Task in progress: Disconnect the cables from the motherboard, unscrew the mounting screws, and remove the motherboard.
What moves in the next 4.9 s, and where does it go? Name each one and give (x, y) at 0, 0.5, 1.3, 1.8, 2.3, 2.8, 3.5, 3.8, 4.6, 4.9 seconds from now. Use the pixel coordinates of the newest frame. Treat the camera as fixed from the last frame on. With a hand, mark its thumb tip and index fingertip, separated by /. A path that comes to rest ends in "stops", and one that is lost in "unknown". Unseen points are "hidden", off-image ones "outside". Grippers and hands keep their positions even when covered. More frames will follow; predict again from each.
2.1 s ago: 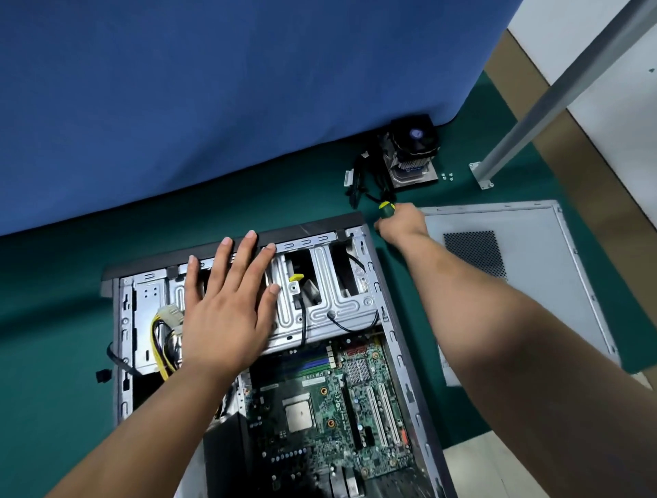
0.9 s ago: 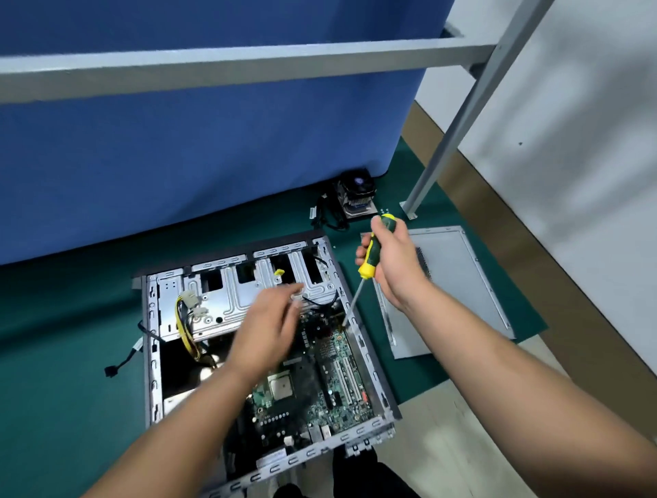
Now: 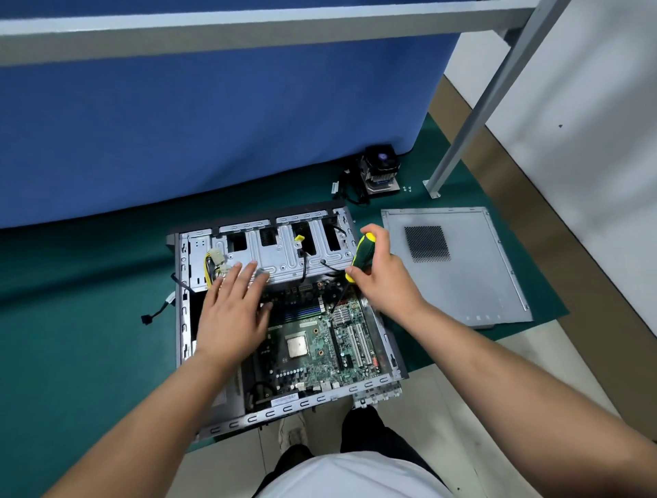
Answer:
green and yellow screwdriver: (359, 261) (345, 277) (342, 280) (337, 287) (334, 289) (333, 292) (331, 285) (331, 285) (342, 292) (342, 290)
left hand: (268, 303)/(262, 273) (260, 312)/(253, 281) (258, 317)/(253, 279) stops
right hand: (350, 268)/(365, 233) (335, 284)/(348, 254) (332, 288)/(345, 260) (330, 273)/(344, 273) (332, 287)/(339, 270) (336, 294)/(330, 278) (328, 289)/(333, 273) (332, 292)/(330, 274) (352, 297)/(340, 291) (352, 294)/(341, 287)

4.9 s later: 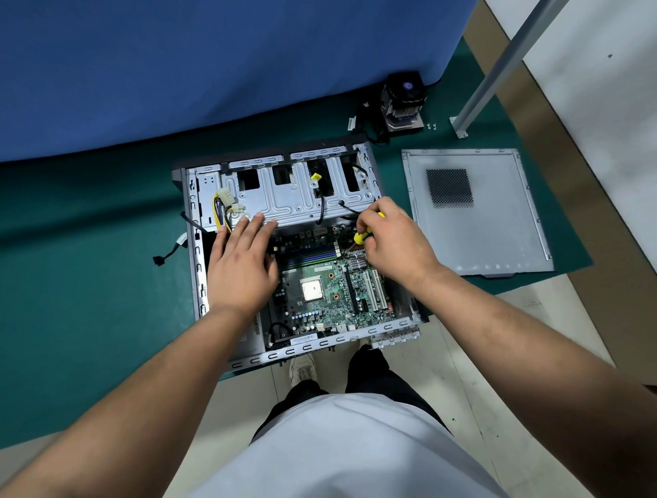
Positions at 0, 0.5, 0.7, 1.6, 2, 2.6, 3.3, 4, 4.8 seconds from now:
green and yellow screwdriver: (363, 233) (381, 227) (389, 228) (409, 211) (390, 205) (367, 234) (419, 184) (382, 149) (403, 124)
left hand: (269, 258)/(268, 220) (304, 269)/(306, 238) (316, 261)/(315, 250) (321, 263)/(330, 253) (345, 250)/(353, 248) (354, 246)/(362, 244) (310, 182)/(306, 165) (295, 175)/(288, 152) (296, 175)/(291, 156)
right hand: (374, 237)/(362, 230) (394, 227)/(381, 222) (410, 221)/(398, 217) (408, 193)/(402, 199) (368, 224)/(371, 218) (357, 246)/(355, 236) (406, 194)/(415, 200) (380, 161)/(381, 162) (387, 105)/(388, 114)

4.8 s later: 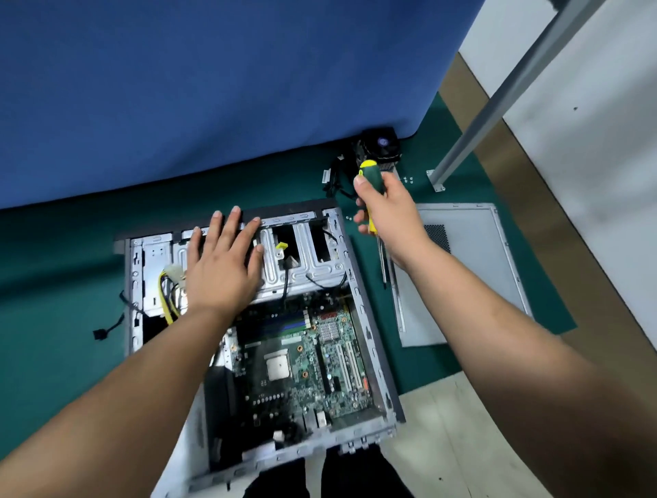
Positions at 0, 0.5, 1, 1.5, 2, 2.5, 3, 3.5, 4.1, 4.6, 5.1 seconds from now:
green and yellow screwdriver: (373, 200) (290, 333) (272, 361) (266, 370) (259, 389) (253, 403) (235, 426) (224, 440) (219, 430) (221, 440) (223, 441)
black motherboard power cable: hidden hidden (198, 485) (203, 474) (203, 427) (207, 421) (202, 420) (194, 444) stops
left hand: (257, 247)/(254, 223) (232, 398)/(232, 390) (227, 475)/(233, 460) (214, 462)/(224, 458) (215, 369)/(221, 366) (219, 356)/(223, 352) (218, 357)/(222, 351) (189, 375)/(193, 351) stops
right hand: (355, 181)/(356, 188) (276, 319)/(286, 312) (259, 350)/(270, 337) (254, 360)/(265, 348) (249, 391)/(256, 370) (252, 411)/(248, 385) (243, 440)/(221, 420) (217, 444)/(224, 407) (214, 436)/(222, 396) (216, 445)/(225, 404) (227, 457)/(222, 417)

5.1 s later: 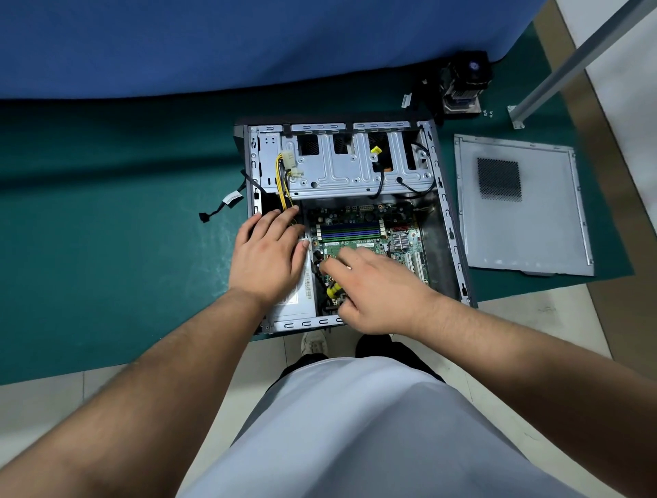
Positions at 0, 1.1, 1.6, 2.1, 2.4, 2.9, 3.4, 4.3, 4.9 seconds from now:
green and yellow screwdriver: (335, 290) (343, 286) (342, 288) (343, 291) (344, 291) (339, 286) (344, 286) (345, 278) (345, 277)
right hand: (340, 299)/(332, 273) (360, 290)/(347, 282) (357, 292)/(346, 283) (356, 294)/(347, 285) (356, 295)/(346, 285) (339, 270)/(341, 257) (346, 268)/(349, 253) (343, 281)/(341, 262) (355, 280)/(344, 262)

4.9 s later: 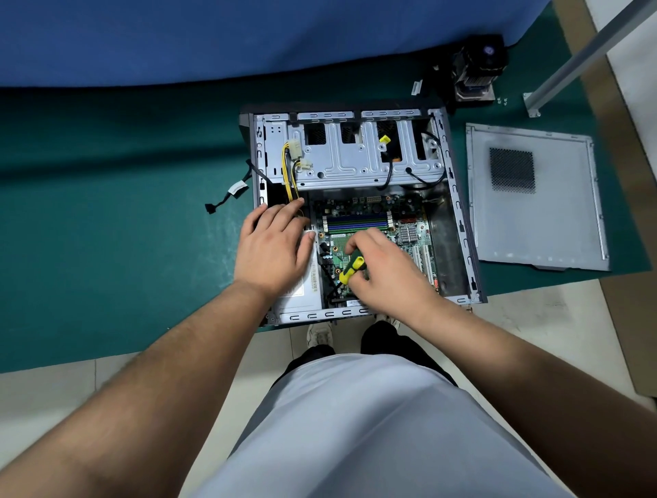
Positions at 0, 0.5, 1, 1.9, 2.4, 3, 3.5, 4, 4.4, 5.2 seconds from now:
green and yellow screwdriver: (352, 269) (367, 263) (361, 268) (385, 226) (404, 215) (429, 199) (488, 175) (431, 188) (441, 188) (511, 114)
black cable with yellow connector: (390, 163) (390, 163) (390, 163) (390, 163) (390, 163) (390, 163) (390, 163) (390, 163) (390, 163) (421, 128)
left hand: (307, 229)/(303, 222) (307, 229)/(304, 223) (306, 229)/(303, 224) (324, 228)/(332, 218) (311, 205)/(325, 193) (339, 227)/(354, 221) (362, 218)/(374, 216) (399, 194)/(396, 204) (410, 191)/(412, 200) (432, 109)/(432, 106)
right hand: (362, 272)/(351, 254) (375, 267)/(370, 251) (373, 275)/(361, 258) (398, 215)/(393, 208) (424, 202)/(419, 192) (457, 177)/(463, 165) (474, 163)/(479, 160) (408, 201)/(409, 193) (413, 197)/(422, 191) (488, 123)/(488, 133)

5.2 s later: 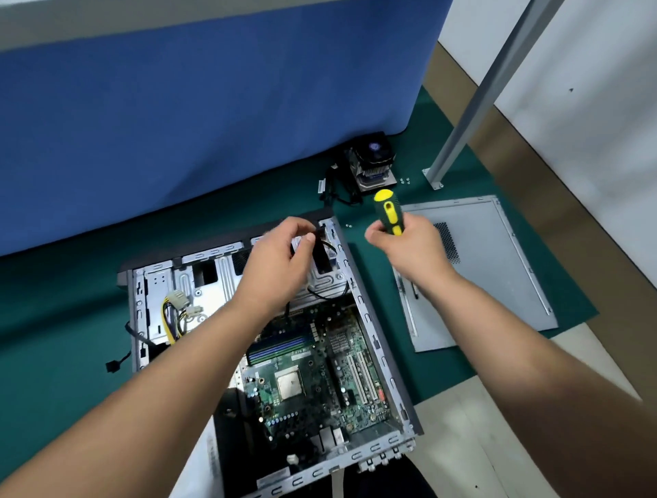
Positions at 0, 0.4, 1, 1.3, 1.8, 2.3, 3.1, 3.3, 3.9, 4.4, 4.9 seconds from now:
green and yellow screwdriver: (391, 218) (365, 202) (357, 201) (381, 201) (360, 279) (366, 362) (368, 394) (370, 397) (372, 398) stops
black cable with yellow connector: (311, 244) (315, 294) stops
left hand: (307, 234)/(310, 229) (281, 240)/(281, 216) (279, 240)/(279, 216) (283, 242)/(283, 222) (338, 345)/(343, 331) (266, 347)/(268, 311) (238, 348)/(243, 308) stops
right hand: (373, 230)/(377, 238) (358, 219)/(365, 221) (351, 217)/(360, 217) (363, 193)/(371, 195) (346, 269)/(351, 255) (352, 367)/(366, 335) (357, 403)/(365, 372) (357, 408)/(366, 376) (360, 410)/(368, 379) stops

